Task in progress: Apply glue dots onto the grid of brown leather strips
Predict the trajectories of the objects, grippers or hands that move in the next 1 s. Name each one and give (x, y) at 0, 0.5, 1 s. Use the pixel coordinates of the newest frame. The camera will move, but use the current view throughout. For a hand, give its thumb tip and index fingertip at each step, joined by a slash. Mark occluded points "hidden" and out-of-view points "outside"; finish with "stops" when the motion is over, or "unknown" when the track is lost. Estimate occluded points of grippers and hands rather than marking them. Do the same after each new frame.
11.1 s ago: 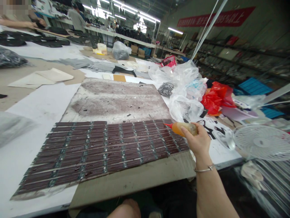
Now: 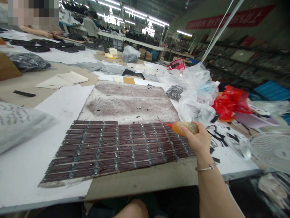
amber glue bottle with red nozzle: (184, 128) (189, 129) (194, 129)
right hand: (182, 127)/(191, 122) (188, 127)/(197, 123) (192, 128)/(202, 124)

